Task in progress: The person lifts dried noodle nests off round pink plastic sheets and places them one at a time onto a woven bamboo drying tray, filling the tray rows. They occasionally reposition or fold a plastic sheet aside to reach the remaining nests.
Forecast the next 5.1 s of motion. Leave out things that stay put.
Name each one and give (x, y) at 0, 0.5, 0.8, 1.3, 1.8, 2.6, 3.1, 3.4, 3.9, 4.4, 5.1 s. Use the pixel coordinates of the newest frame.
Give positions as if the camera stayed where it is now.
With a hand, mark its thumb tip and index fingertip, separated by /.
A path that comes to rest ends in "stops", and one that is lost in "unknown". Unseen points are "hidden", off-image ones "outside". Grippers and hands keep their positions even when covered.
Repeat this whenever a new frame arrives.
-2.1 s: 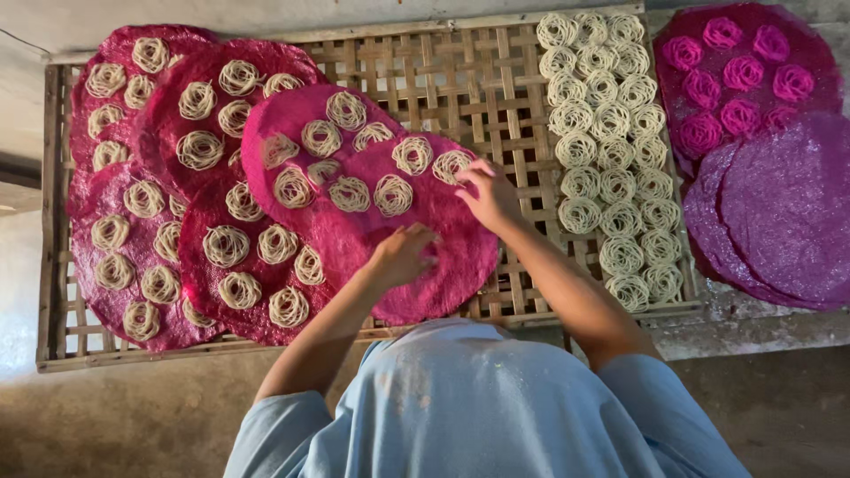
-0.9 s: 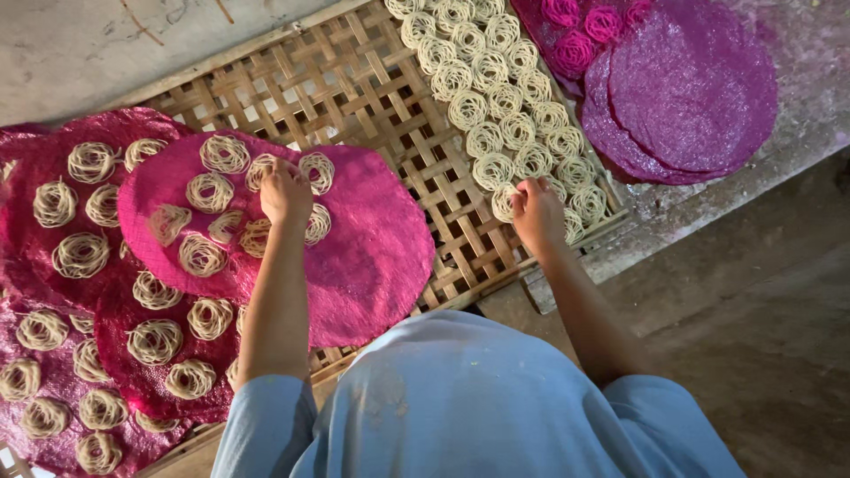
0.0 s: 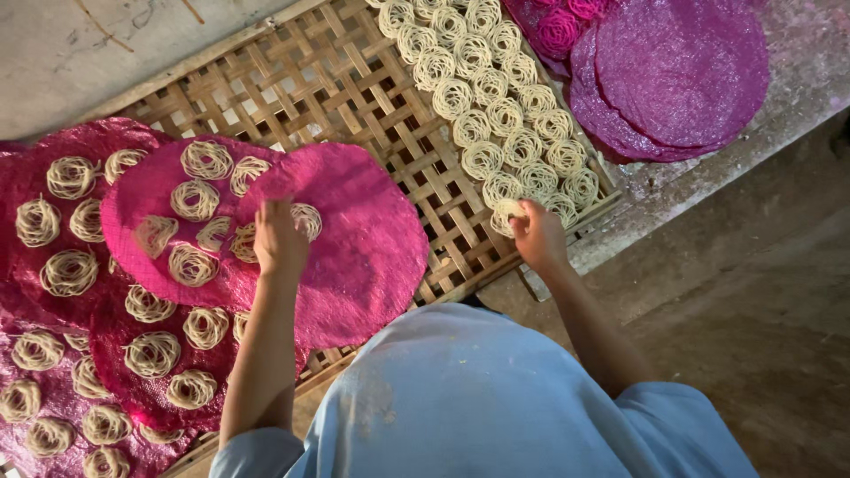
round pink plastic sheet: (332, 246) (332, 246) (332, 246) (332, 246) (332, 246) (332, 246) (335, 251) (330, 244) (615, 25) (671, 65) (679, 65)
round pink plastic sheet: (193, 219) (193, 219) (193, 219) (193, 219) (193, 219) (193, 219) (193, 219) (193, 219) (210, 222) (222, 219) (211, 215)
pale noodle nest: (303, 222) (411, 252) (497, 256) (429, 151) (328, 1) outside stops
pale noodle nest: (247, 243) (247, 243) (247, 243) (247, 243) (251, 239) (326, 80) (358, 28) stops
left hand: (303, 223)/(287, 202) (413, 261)/(406, 239) (383, 251)/(376, 227) (242, 250)/(215, 228) (270, 254)/(246, 242) (285, 189)/(261, 172) (265, 294)/(229, 291) (252, 292)/(209, 297) (242, 269)/(213, 266) (251, 232)/(220, 221) (245, 265)/(209, 259)
right hand: (511, 221)/(519, 202) (450, 245)/(435, 243) (506, 253)/(497, 239) (436, 152)/(430, 126) outside (330, 80)/(326, 76) (350, 85)/(337, 62) (353, 153)/(350, 142) (729, 39)/(737, 37) (688, 91)/(744, 82) (612, 102)/(619, 97)

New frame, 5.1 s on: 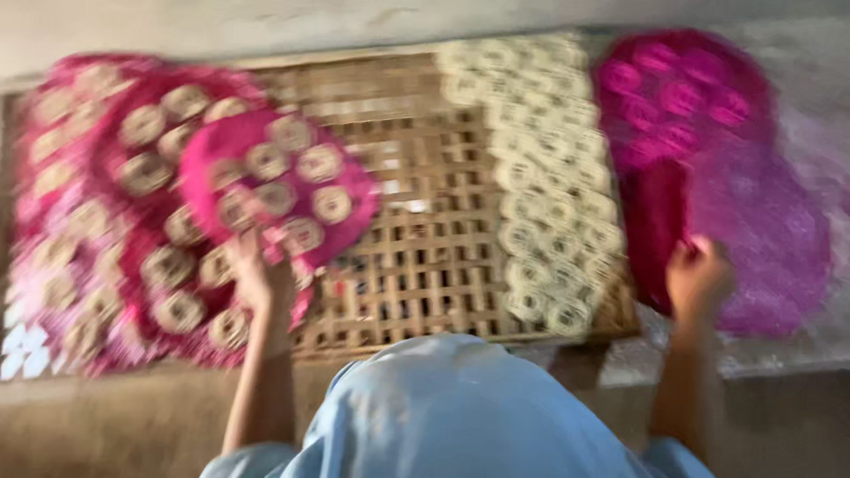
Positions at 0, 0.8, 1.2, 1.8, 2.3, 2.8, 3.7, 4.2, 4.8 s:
round pink plastic sheet: (757, 239) (707, 230) stops
pale noodle nest: (319, 163) (332, 165) (392, 161) (478, 120) stops
pale noodle nest: (290, 134) (290, 134) (290, 134) (299, 138) (421, 159) (480, 153) stops
pale noodle nest: (331, 204) (331, 204) (331, 204) (331, 204) (331, 204) (345, 208) (485, 180) stops
pale noodle nest: (267, 159) (267, 159) (267, 159) (267, 159) (267, 159) (267, 159) (275, 161) (286, 152) (490, 220)
pale noodle nest: (274, 198) (274, 198) (274, 198) (274, 198) (274, 198) (274, 198) (274, 198) (274, 198) (291, 201)
left hand: (282, 239)/(256, 220) (324, 160)/(313, 143) (381, 168)/(378, 144) (304, 128)/(276, 115) (397, 187)/(394, 167) (340, 206)/(327, 191) (272, 160)/(250, 145) (296, 145)/(290, 139) (286, 203)/(270, 179)
right hand: (676, 244)/(685, 243) (359, 174)/(360, 166) (385, 142)/(382, 147) (477, 114)/(484, 91) (425, 139)/(421, 144) (493, 146)/(496, 130) (488, 170)/(494, 158) (416, 186)/(423, 174) (496, 215)/(499, 203)

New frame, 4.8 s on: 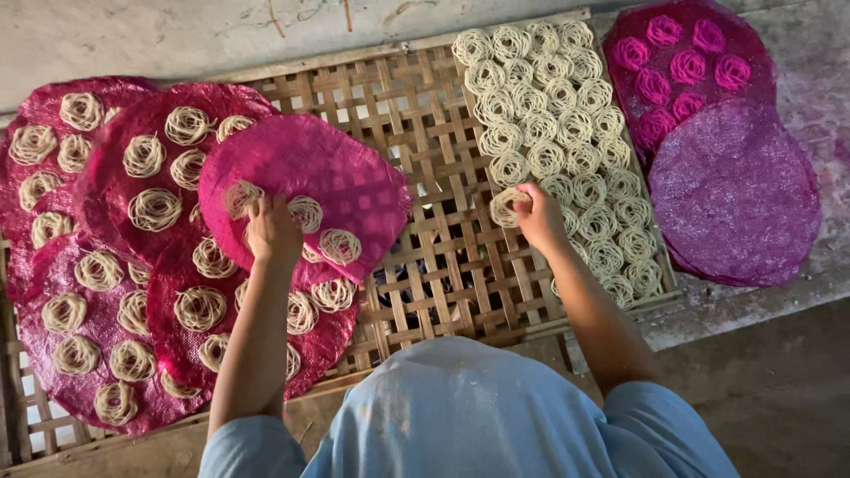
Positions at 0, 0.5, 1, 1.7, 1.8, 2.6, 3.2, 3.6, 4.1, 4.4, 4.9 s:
pale noodle nest: (304, 214) (304, 185) (491, 281) (492, 281) (500, 268) (526, 247) (525, 235) (513, 233) stops
pale noodle nest: (339, 246) (339, 246) (339, 246) (339, 246) (339, 246) (339, 246) (345, 237) (384, 223) (527, 268) (533, 267) (541, 266)
left hand: (299, 216)/(277, 194) (318, 186)/(314, 183) (372, 240)/(367, 219) (494, 283)/(494, 265) (499, 271)/(501, 261) (448, 242)/(453, 229) (335, 232)/(322, 211) (392, 219)/(392, 212) (344, 277)/(330, 253) (340, 289)/(334, 266) (323, 274)/(321, 270)
right hand: (514, 201)/(515, 189) (497, 189)/(504, 176) (497, 232)/(493, 227) (507, 279)/(511, 267) (512, 275)/(513, 261) (532, 250)/(532, 247) (528, 235)/(544, 222) (459, 233)/(443, 232) (529, 268)/(530, 247) (535, 271)/(542, 239) (428, 259)/(421, 241)

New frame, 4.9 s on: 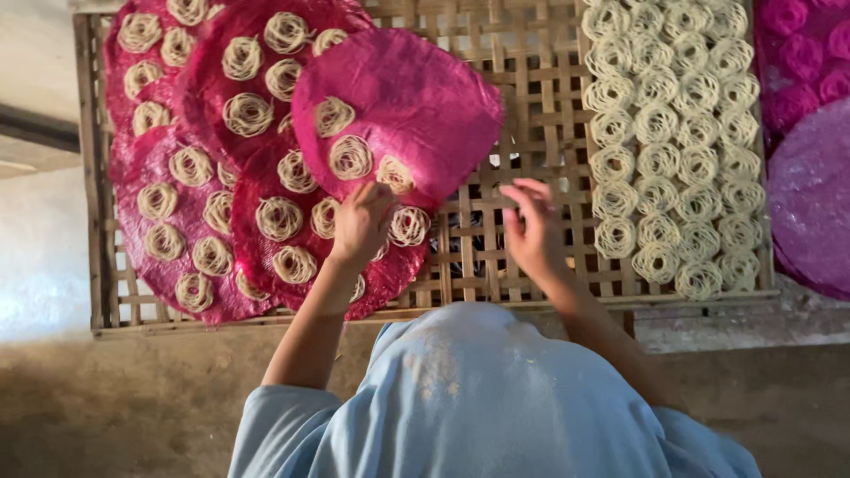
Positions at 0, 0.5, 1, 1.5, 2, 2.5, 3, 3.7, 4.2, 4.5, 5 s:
round pink plastic sheet: (396, 119) (396, 119) (396, 119) (396, 119) (396, 119) (436, 153) (436, 101) (414, 111) (451, 81) (419, 104) (405, 123)
pale noodle nest: (394, 174) (410, 218) (427, 196) (628, 281) (624, 281) (610, 272) stops
pale noodle nest: (333, 117) (333, 117) (333, 117) (333, 117) (333, 117) (429, 86) (510, 61) outside stops
pale noodle nest: (351, 157) (351, 157) (351, 157) (351, 157) (351, 157) (351, 157) (351, 157) (351, 157) (460, 92) (551, 28) (557, 26)
left hand: (397, 208)/(395, 204) (394, 262)/(401, 250) (396, 260)/(397, 258) (310, 185)/(290, 162) (313, 175)/(301, 167) (374, 155)/(380, 157) (327, 121)/(342, 116) (345, 174)/(347, 176) (407, 131)/(412, 131) (351, 172)/(350, 166) (351, 179)/(349, 170)
right hand: (510, 210)/(509, 189) (416, 236)/(404, 231) (444, 185)/(442, 186) (638, 279)/(645, 265) (631, 277)/(656, 263) (413, 159)/(412, 150) (521, 54)/(508, 56) outside (461, 102)/(457, 106) (546, 23)/(542, 25) (574, 13)/outside

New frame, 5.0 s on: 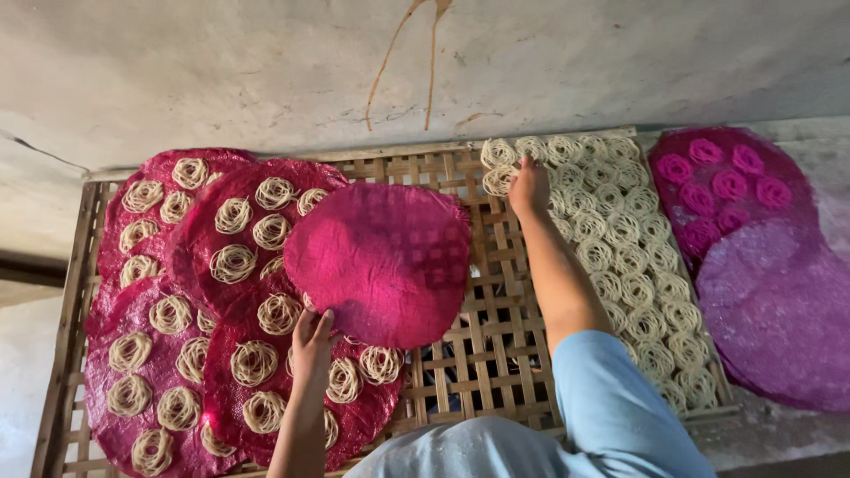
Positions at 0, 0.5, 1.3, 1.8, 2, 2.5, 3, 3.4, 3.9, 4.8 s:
round pink plastic sheet: (377, 264) (439, 274) (749, 330) stops
pale noodle nest: hidden (359, 324) (359, 324) (359, 324) (355, 323) (359, 317) (497, 210) (501, 200) stops
pale noodle nest: (317, 295) (317, 295) (317, 295) (317, 295) (317, 295) (317, 295) (317, 295) (319, 294) (428, 293) (504, 231)
left hand: (328, 314)/(326, 304) (457, 322)/(456, 287) (383, 349)/(365, 332) (345, 299)/(335, 301) (348, 302)/(334, 308) (360, 306)/(353, 306) (338, 294)/(304, 272) (305, 289)/(295, 281) (426, 322)/(413, 300) (363, 352)/(355, 343)
right hand: (513, 169)/(523, 153) (461, 274)/(459, 251) outside (457, 303)/(453, 293) (397, 316)/(393, 309) (397, 308)/(390, 308) (495, 204)/(491, 199) (499, 202)/(507, 183) (429, 275)/(420, 279) (507, 226)/(507, 209)

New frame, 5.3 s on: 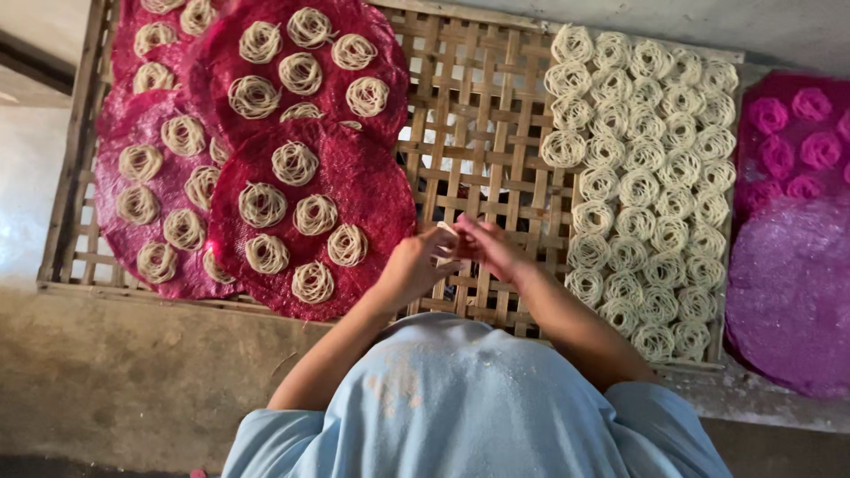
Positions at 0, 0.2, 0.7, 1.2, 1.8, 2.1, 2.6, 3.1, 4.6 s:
pale noodle nest: (449, 242) (500, 201) (558, 179) stops
pale noodle nest: (315, 214) (315, 214) (318, 213) (319, 211) (542, 219) (555, 215) stops
pale noodle nest: (347, 244) (347, 244) (347, 244) (347, 244) (347, 244) (351, 246) (472, 264) (547, 251) (549, 254)
pale noodle nest: (267, 254) (267, 254) (267, 254) (267, 254) (267, 254) (267, 254) (267, 254) (273, 250) (550, 293)
left hand: (453, 256)/(449, 242) (420, 235)/(419, 223) (316, 217)/(303, 196) (324, 211)/(320, 206) (348, 244)/(333, 220) (340, 239)/(333, 233) (425, 284)/(423, 257) (266, 250)/(253, 231) (313, 277)/(306, 272)
right hand: (472, 218)/(455, 229) (512, 197)/(504, 192) (566, 172)/(572, 159) (500, 202)/(496, 190) (546, 216)/(549, 205) (564, 210)/(572, 196) (486, 256)/(480, 252) (552, 248)/(565, 231) (553, 290)/(571, 275)

